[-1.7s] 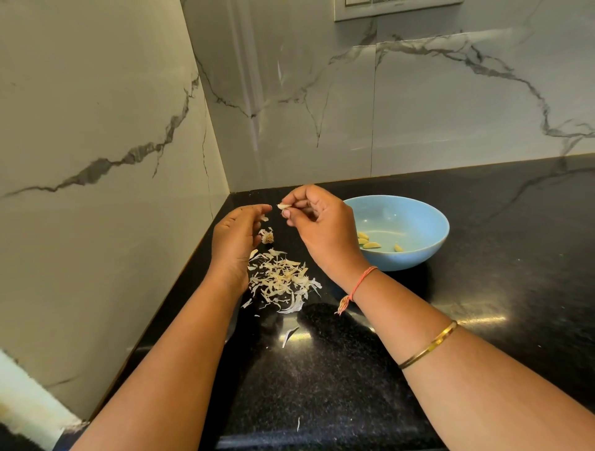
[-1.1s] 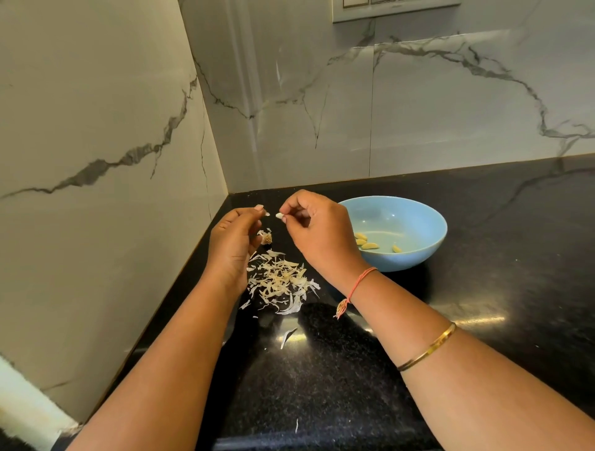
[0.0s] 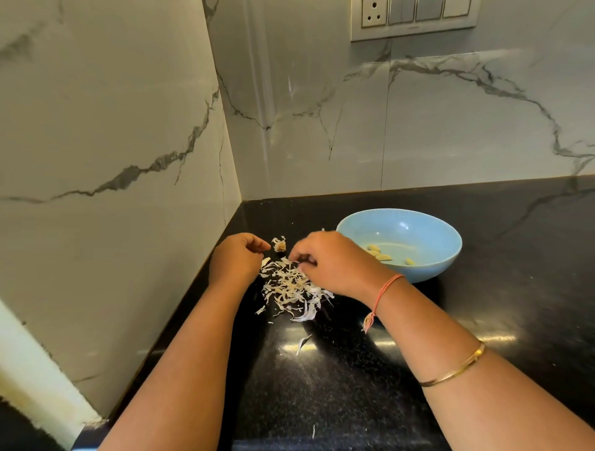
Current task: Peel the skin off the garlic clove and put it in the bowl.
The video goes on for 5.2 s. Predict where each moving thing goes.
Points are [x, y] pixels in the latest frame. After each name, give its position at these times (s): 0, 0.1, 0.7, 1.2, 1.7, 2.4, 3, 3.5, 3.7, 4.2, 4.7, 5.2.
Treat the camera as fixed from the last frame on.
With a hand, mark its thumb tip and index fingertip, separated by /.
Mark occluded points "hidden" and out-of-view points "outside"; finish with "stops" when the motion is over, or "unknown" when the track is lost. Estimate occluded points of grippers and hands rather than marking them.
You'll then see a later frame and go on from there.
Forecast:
garlic clove: hidden hidden [260, 247] [257, 240] [266, 239] [284, 239] [290, 236] [293, 234] stops
pile of papery garlic skins: [292, 287] [289, 289] [289, 289] [281, 288] [283, 277] stops
left hand: [257, 251]/[267, 246] [257, 258]/[270, 251] [261, 245]/[259, 237] [255, 239]/[253, 234] [265, 236]/[266, 233] [281, 242]/[284, 231] [293, 243]/[294, 232] [292, 240]/[295, 230] [291, 239]/[293, 231] [288, 237]/[294, 232] [290, 238]/[292, 226] [295, 230]/[297, 229]
right hand: [299, 259]/[283, 254] [306, 274]/[277, 265] [301, 256]/[291, 256] [275, 296]/[282, 267] [293, 260]/[290, 263] [292, 241]/[289, 229] [298, 231]/[296, 237] [298, 231]/[294, 235] [300, 229]/[294, 234] [300, 226]/[294, 232] [304, 226]/[299, 234] [300, 227]/[299, 234]

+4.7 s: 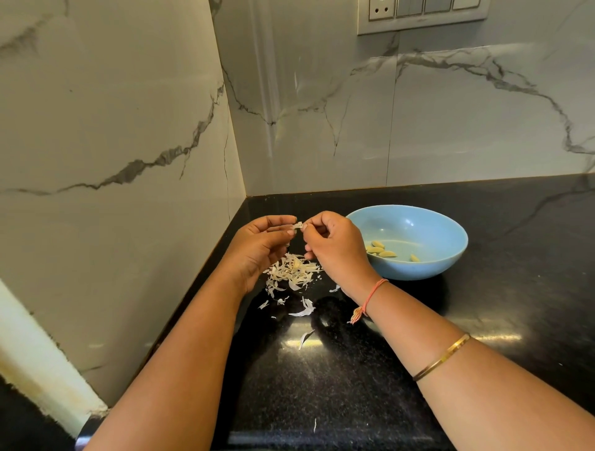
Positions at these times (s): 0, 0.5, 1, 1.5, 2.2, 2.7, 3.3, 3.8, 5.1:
garlic clove: [297, 225] [299, 225] [292, 223] [281, 227] [296, 231] [294, 228] [295, 232] [279, 230] hidden
pile of papery garlic skins: [292, 272] [292, 272] [292, 272] [292, 272] [292, 272] [292, 272] [292, 272] [292, 272] [278, 277]
left hand: [294, 234]/[296, 221] [299, 225]/[301, 224] [284, 221]/[289, 220] [275, 220]/[277, 223] [290, 219]/[294, 228] [290, 220]/[296, 225] [288, 227]/[294, 237] [271, 218]/[274, 229] [256, 229]/[259, 225]
right hand: [307, 221]/[303, 229] [304, 222]/[303, 229] [304, 225]/[300, 231] [297, 224]/[300, 241] [307, 230]/[298, 232] [303, 225]/[294, 227] [303, 228]/[289, 226] [304, 228]/[298, 227] [278, 271]/[284, 252]

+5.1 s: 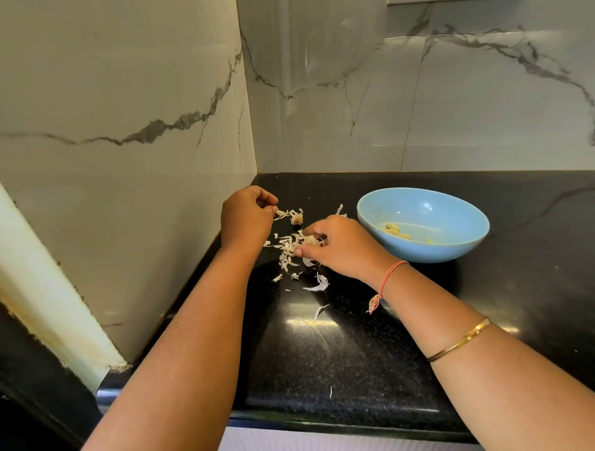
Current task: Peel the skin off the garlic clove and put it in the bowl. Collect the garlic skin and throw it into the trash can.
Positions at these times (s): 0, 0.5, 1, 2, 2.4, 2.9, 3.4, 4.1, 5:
left hand: [271, 204]/[275, 199] [275, 212]/[281, 207] [297, 211]/[300, 204] [295, 215]/[297, 209] [293, 209]/[292, 209] [276, 204]/[280, 196] [278, 194]/[276, 197] [264, 193]/[273, 196] [263, 184]/[291, 206]
right hand: [294, 246]/[299, 229] [312, 232]/[303, 232] [321, 209]/[313, 210] [326, 221]/[310, 218] [304, 264]/[305, 228] [305, 236]/[301, 240] [303, 234]/[295, 230] [275, 210]/[290, 207] [297, 231]/[293, 215]

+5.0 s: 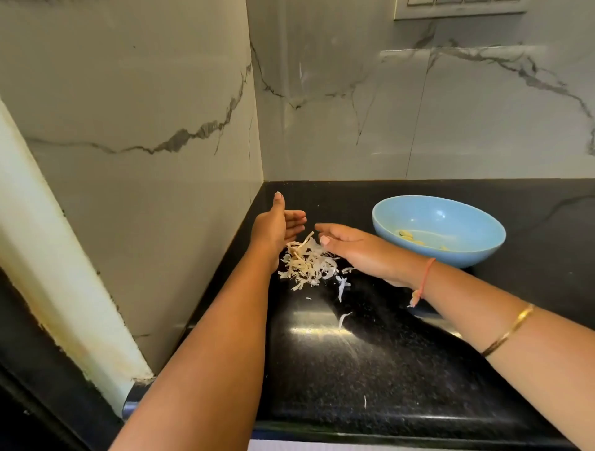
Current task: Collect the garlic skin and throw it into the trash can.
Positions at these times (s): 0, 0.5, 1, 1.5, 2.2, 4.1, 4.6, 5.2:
pile of papery garlic skins: [309, 263] [303, 263] [304, 267] [308, 266] hidden [342, 237] outside outside
left hand: [279, 193]/[306, 214] [268, 203]/[299, 215] [262, 208]/[290, 215] [276, 210]/[291, 219] [271, 201]/[290, 212] [337, 214]/[350, 211] [560, 327]/[581, 308] outside
right hand: [316, 240]/[309, 224] [285, 276]/[301, 223] [298, 312]/[306, 240] [306, 225]/[313, 226] [301, 269]/[288, 265] [339, 205]/[332, 216] [590, 333]/[569, 326] outside

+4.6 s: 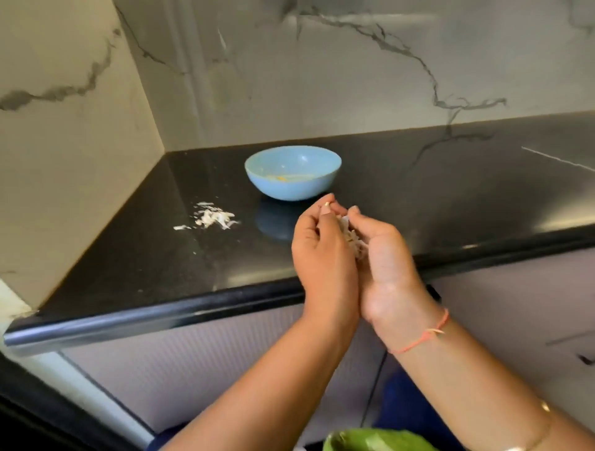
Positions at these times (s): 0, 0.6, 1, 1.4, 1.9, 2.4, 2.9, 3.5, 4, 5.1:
pile of papery garlic skins: [351, 238] [491, 408] outside outside outside hidden hidden hidden hidden hidden
left hand: [327, 208]/[338, 194] outside outside outside outside [487, 371]/[500, 364] [339, 315]/[354, 307] [145, 203]/[157, 194] [147, 191]/[160, 187] [147, 181]/[163, 179]
right hand: [345, 209]/[329, 205] outside outside outside outside [518, 363]/[520, 357] [348, 300]/[341, 297] [206, 242]/[224, 209] [191, 195]/[214, 193] [181, 181]/[203, 186]

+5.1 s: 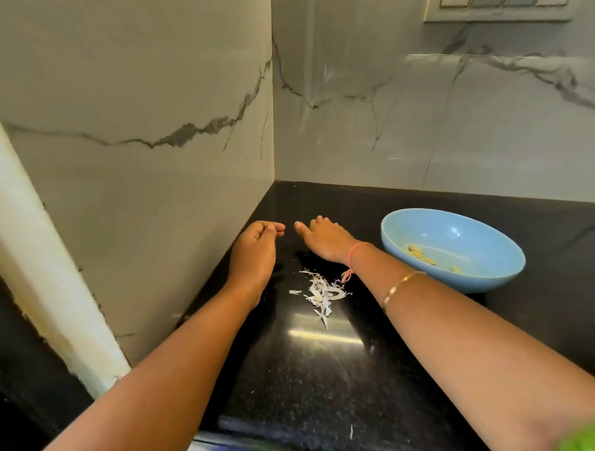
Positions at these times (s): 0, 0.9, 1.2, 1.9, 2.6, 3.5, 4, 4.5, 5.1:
small bunch of garlic skin scraps: [323, 292] [317, 302] [313, 331] hidden hidden hidden hidden outside outside
left hand: [268, 225]/[286, 226] [228, 232]/[264, 235] [209, 253]/[252, 249] [231, 319]/[246, 292] outside [345, 433]/outside unknown
right hand: [296, 225]/[312, 229] [304, 263]/[306, 255] [279, 301]/[279, 283] [293, 334]/[281, 305] [301, 359]/[281, 332] [286, 408]/[285, 341] outside [313, 369]/[304, 324] outside/[278, 448]

